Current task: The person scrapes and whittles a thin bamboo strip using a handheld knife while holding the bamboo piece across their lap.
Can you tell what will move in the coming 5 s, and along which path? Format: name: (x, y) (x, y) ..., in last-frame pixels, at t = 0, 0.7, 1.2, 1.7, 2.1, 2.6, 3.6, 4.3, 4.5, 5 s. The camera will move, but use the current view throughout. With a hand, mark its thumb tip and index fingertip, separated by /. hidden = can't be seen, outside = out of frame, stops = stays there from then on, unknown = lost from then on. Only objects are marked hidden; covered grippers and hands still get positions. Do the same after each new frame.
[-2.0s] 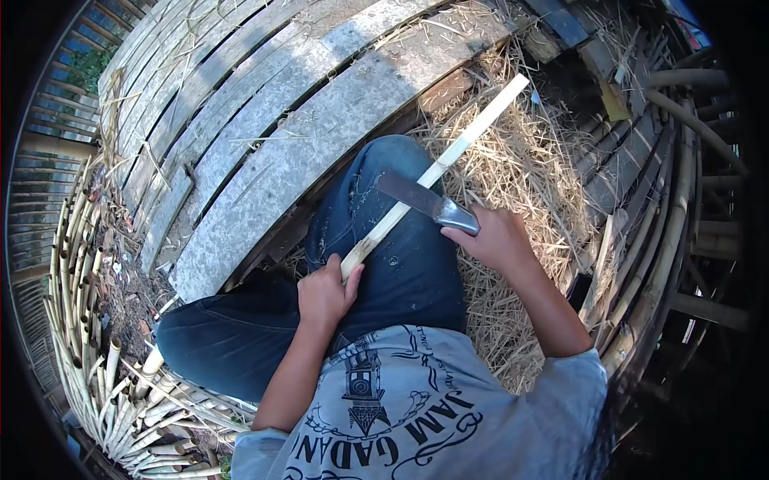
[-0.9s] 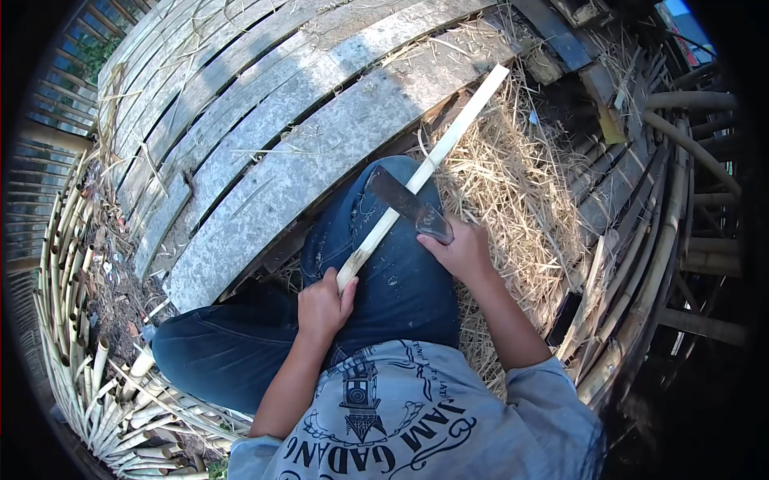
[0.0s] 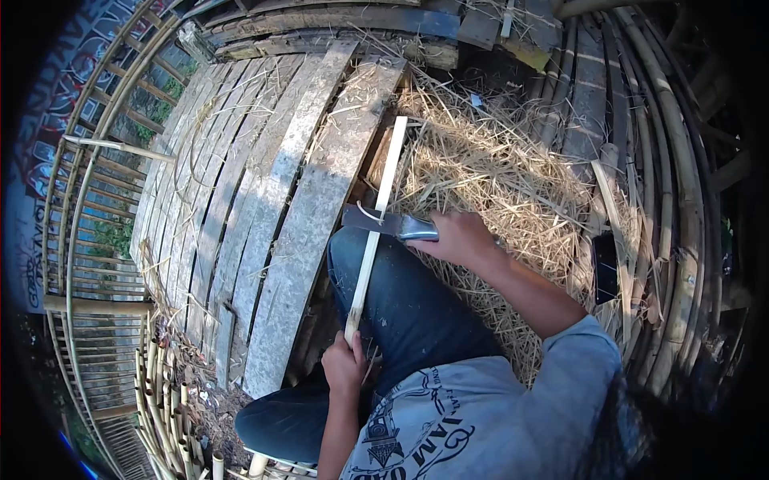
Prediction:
thin pale bamboo strip: (374, 236) (366, 239) (373, 233) (377, 241) (375, 246) (375, 244) (370, 245) (377, 244) (375, 242) (374, 286)
knife with metal handle: (402, 227) (397, 278) (383, 240) (410, 175) (393, 225) (401, 194) (393, 233) (387, 218) (383, 222) (379, 298)
left hand: (356, 337)/(346, 347) (351, 341)/(345, 348) (355, 336)/(350, 344) (356, 342)/(350, 350) (355, 340)/(346, 350) (355, 340)/(347, 350) (354, 342)/(348, 351) (359, 339)/(352, 346) (358, 341)/(352, 348) (347, 384)/(341, 394)
right hand: (412, 247)/(437, 226) (409, 282)/(427, 251) (398, 260)/(419, 232) (411, 203)/(438, 198) (403, 245)/(433, 226) (409, 217)/(436, 205) (401, 254)/(425, 230) (385, 238)/(398, 234) (383, 247)/(397, 239) (393, 313)/(416, 290)

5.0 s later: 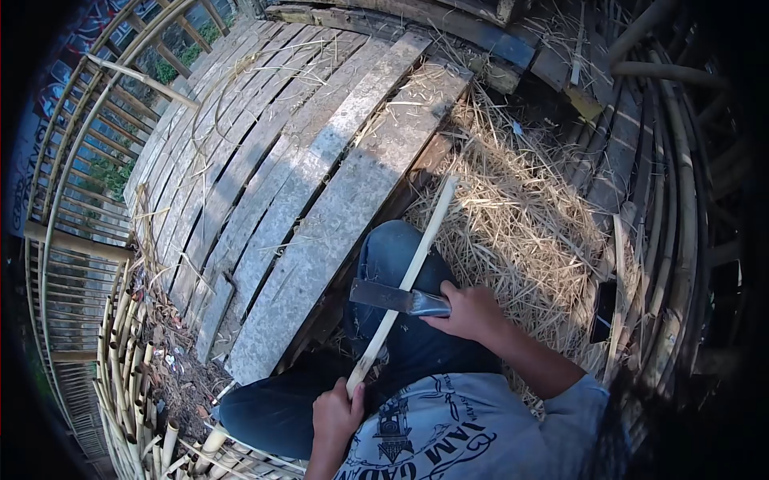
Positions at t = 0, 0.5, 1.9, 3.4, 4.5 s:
thin pale bamboo strip: (405, 288) (407, 308) (399, 299) (402, 299) (402, 293)
knife with metal handle: (412, 302) (460, 262) (458, 259) (477, 199) (471, 219)
right hand: (425, 319)/(449, 300) (469, 278)/(484, 271) (480, 276)/(488, 270) (497, 225)/(506, 224) (491, 244)/(503, 239)

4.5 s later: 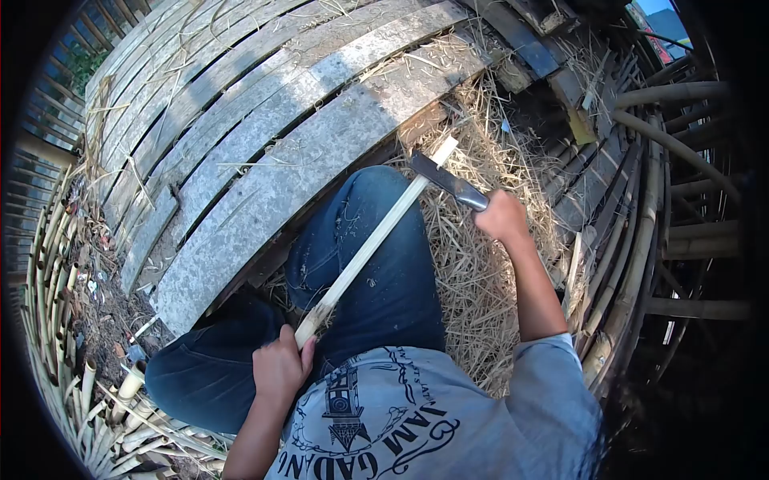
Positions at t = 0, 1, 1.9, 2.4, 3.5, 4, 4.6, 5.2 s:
thin pale bamboo strip: (371, 246) (378, 230) (360, 223) (372, 231) (367, 229) (369, 233) (374, 227) (378, 228)
knife with metal handle: (459, 190) (430, 223) (439, 189) (447, 183) (456, 176) (408, 226) (397, 238) (492, 158)
left hand: (308, 339)/(287, 344) (322, 349)/(304, 346) (315, 328)/(298, 345) (320, 331)/(302, 344) (323, 331)/(300, 343) (333, 338)/(300, 342) (335, 334)/(303, 337) (334, 329)/(306, 334)
right hand: (473, 219)/(483, 218) (431, 254)/(434, 251) (466, 229)/(469, 220) (473, 209)/(478, 204) (464, 223)/(465, 217) (435, 243)/(437, 238) (435, 235)/(441, 215) (487, 188)/(491, 187)

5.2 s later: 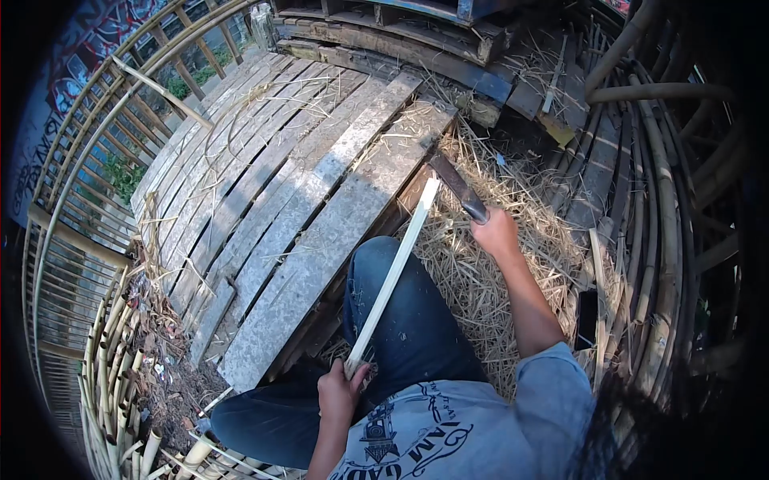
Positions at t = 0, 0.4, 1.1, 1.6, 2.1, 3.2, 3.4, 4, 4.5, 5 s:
thin pale bamboo strip: (389, 282) (388, 286) (392, 285) (391, 287) (397, 285) (379, 303) (379, 315) (388, 345) (383, 323) (387, 307)
knife with metal handle: (466, 197) (453, 227) (448, 232) (447, 234) (468, 191) (425, 232) stops
left hand: (368, 368)/(346, 375) (366, 367)/(344, 376) (367, 366)/(346, 376) (368, 366)/(346, 375) (360, 371)/(346, 372) outside/(304, 397) outside/(280, 403) outside/(230, 419) (210, 425)/(215, 356) (359, 374)/(370, 375)
right hand: (470, 223)/(476, 221) (462, 251)/(466, 254) (480, 244)/(484, 240) (473, 234)/(481, 234) (488, 223)/(494, 220) (402, 257)/(408, 261) (401, 254)/(408, 259) (405, 246)/(411, 256) stops

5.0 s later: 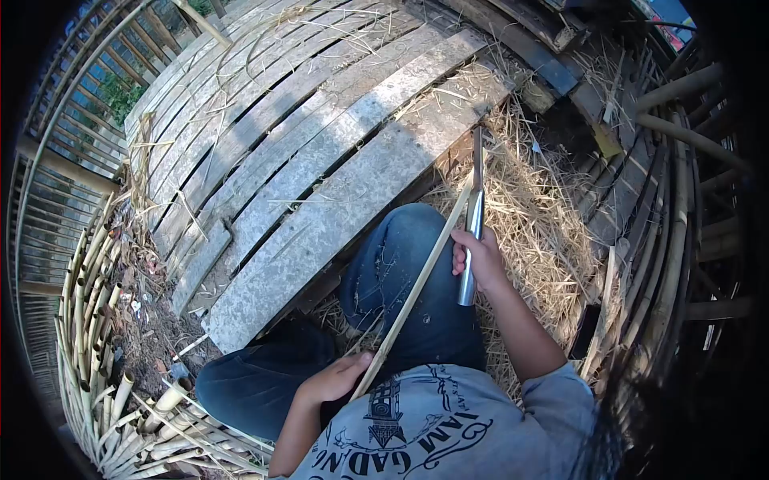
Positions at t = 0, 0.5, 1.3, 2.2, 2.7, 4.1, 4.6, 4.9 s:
thin pale bamboo strip: (418, 288) (411, 272) (415, 270) (417, 274) (417, 271) stops
knife with metal handle: (475, 210) (476, 210) (470, 218) (477, 226) (482, 227) (481, 242) (470, 248) (472, 240)
left hand: (375, 359)/(381, 357) (369, 362)/(367, 370) (349, 363)/(342, 363) (351, 362)/(342, 361) stops
right hand: (453, 230)/(458, 234) (452, 240)/(460, 240) (475, 220)/(473, 255) (481, 234)/(480, 253) (481, 237)/(480, 253) (483, 248)/(484, 269) (473, 255)/(473, 276) (471, 251)/(469, 268)

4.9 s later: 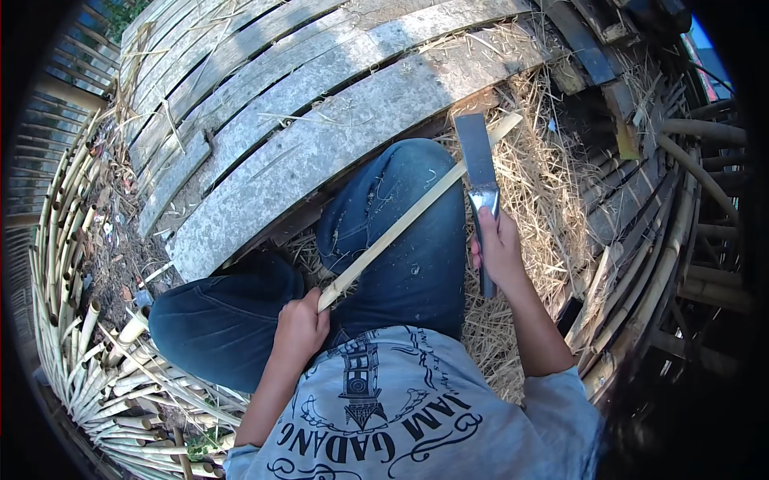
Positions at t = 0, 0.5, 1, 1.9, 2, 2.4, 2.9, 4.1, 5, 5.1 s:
thin pale bamboo strip: (413, 214) (413, 215) (411, 217) (409, 211) (409, 206) (403, 206) (401, 196) (407, 206) stops
knife with metal handle: (484, 196) (439, 236) (436, 246) (454, 238) (453, 238) (451, 247) (470, 213) (445, 240) (422, 275) (435, 261)
right hand: (481, 207)/(474, 226) (437, 252)/(440, 261) (432, 265)/(438, 266) (445, 255)/(443, 258) (446, 258)/(442, 262) (447, 265)/(440, 263) (465, 233)/(461, 237) (448, 256)/(449, 263) (423, 294)/(429, 299) (433, 279)/(439, 284)

